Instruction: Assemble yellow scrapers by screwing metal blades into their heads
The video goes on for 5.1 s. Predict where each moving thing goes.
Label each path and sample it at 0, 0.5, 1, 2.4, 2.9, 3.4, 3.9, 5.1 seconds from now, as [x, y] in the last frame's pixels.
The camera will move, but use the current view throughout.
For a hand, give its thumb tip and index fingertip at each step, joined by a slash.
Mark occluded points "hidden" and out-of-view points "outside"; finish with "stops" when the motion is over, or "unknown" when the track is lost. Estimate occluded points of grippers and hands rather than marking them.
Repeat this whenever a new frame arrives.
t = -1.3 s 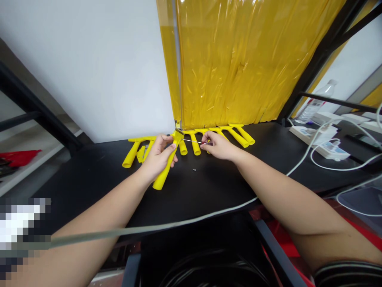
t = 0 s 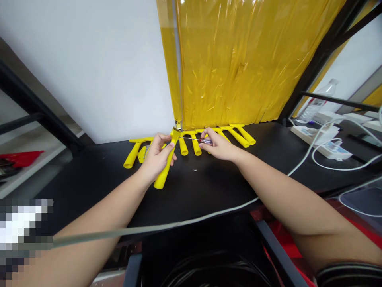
yellow scraper: [168, 160] [168, 160] [169, 161] [164, 159] [165, 162] [173, 171] [175, 174] [171, 166]
small screwdriver: [201, 140] [201, 139] [202, 138] [199, 159] [195, 163] [202, 144] [202, 145] [199, 144]
left hand: [177, 143]/[169, 142] [177, 143]/[169, 142] [177, 144]/[169, 142] [173, 142]/[168, 139] [176, 144]/[171, 141] [188, 152]/[184, 149] [192, 154]/[185, 151] [181, 147]/[174, 143]
right hand: [199, 143]/[202, 142] [200, 141]/[204, 142] [201, 137]/[206, 143] [202, 169]/[198, 169] [195, 167]/[194, 169] [193, 147]/[191, 146] [190, 150]/[193, 148] [198, 147]/[202, 146]

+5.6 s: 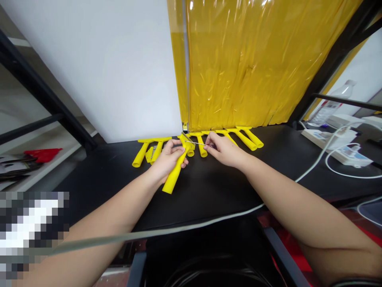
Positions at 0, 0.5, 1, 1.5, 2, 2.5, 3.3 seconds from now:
small screwdriver: [205, 146] [205, 145] [204, 140] [208, 141] [210, 138] stops
right hand: [205, 148]/[208, 147] [205, 148]/[208, 147] [206, 140]/[205, 144] [208, 136]/[211, 144] [211, 134]/[216, 143] [209, 137]/[212, 140] [210, 132]/[217, 145]

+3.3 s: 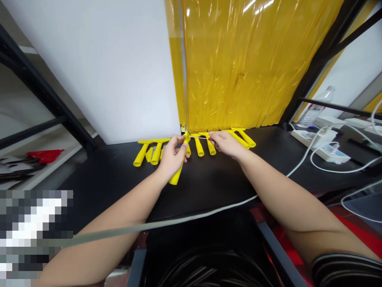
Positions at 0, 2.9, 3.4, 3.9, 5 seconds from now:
yellow scraper: [180, 162] [170, 163] [170, 163] [165, 154] [169, 151]
small screwdriver: [208, 139] hidden hidden hidden [189, 158]
left hand: [190, 144]/[184, 142] [176, 153]/[184, 141] [176, 152]/[179, 139] [172, 146]/[166, 137] [172, 144]/[169, 137]

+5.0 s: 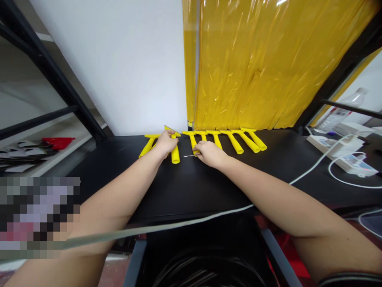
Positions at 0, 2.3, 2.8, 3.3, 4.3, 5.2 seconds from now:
yellow scraper: [174, 147] [183, 137] stops
small screwdriver: [195, 155] hidden hidden [308, 91] [215, 148] [219, 152]
left hand: [178, 140]/[175, 132] outside [323, 270]/[325, 286] unknown

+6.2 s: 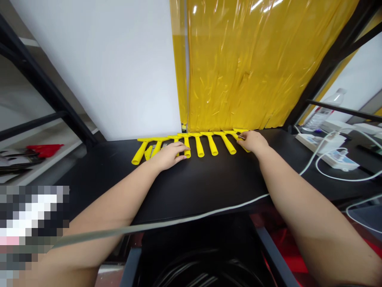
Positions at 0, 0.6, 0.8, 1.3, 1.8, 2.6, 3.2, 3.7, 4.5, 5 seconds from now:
small screwdriver: [242, 138] [212, 150] [212, 150] [209, 151] [203, 155] [204, 155] [237, 129] [255, 136] [255, 129] [248, 128]
left hand: [186, 156]/[190, 151] [187, 156]/[192, 151] [187, 156]/[192, 151] [188, 156]/[192, 151] [188, 157]/[192, 152] [188, 156]/[193, 151] [188, 156]/[193, 150] [177, 147]/[180, 142] [161, 149]/[157, 142] [163, 150]/[156, 142]
right hand: [237, 141]/[238, 138] [211, 152]/[211, 146] [212, 152]/[212, 147] [205, 153]/[203, 143] [203, 154]/[198, 148] [204, 154]/[199, 149] [231, 133]/[229, 130] [250, 142]/[252, 141] [250, 133]/[253, 134] [245, 133]/[246, 133]

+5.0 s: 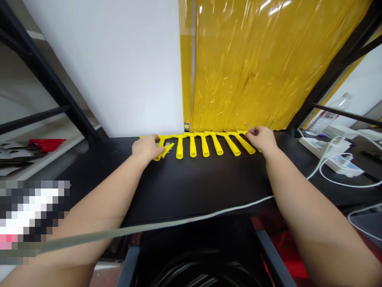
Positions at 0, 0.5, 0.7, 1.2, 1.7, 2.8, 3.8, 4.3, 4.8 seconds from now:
small screwdriver: [251, 130] [251, 126] [240, 128] [216, 150] [220, 156] [221, 159] [217, 159] [223, 160] [231, 162]
yellow scraper: [160, 147] [157, 137] [176, 140] [193, 170] [192, 174] [192, 174] [192, 174] [195, 164] [231, 138]
yellow clamp plate: [167, 149] [167, 149] [167, 149] [167, 149] [170, 147] [170, 147] [169, 154] [163, 165] [162, 162]
left hand: [165, 148]/[158, 140] [161, 137]/[155, 130] [174, 146]/[172, 137] [186, 178]/[191, 166] [167, 150]/[170, 148] [172, 150]/[171, 146] [166, 161]/[169, 162] [165, 166]/[167, 161] [163, 158]/[165, 155]
right hand: [248, 134]/[249, 135] [245, 131]/[245, 131] [233, 131]/[233, 131] [210, 158]/[210, 153] [218, 161]/[223, 159] [220, 166]/[223, 165] [208, 167]/[206, 161] [205, 171]/[203, 166] [218, 146]/[224, 142]

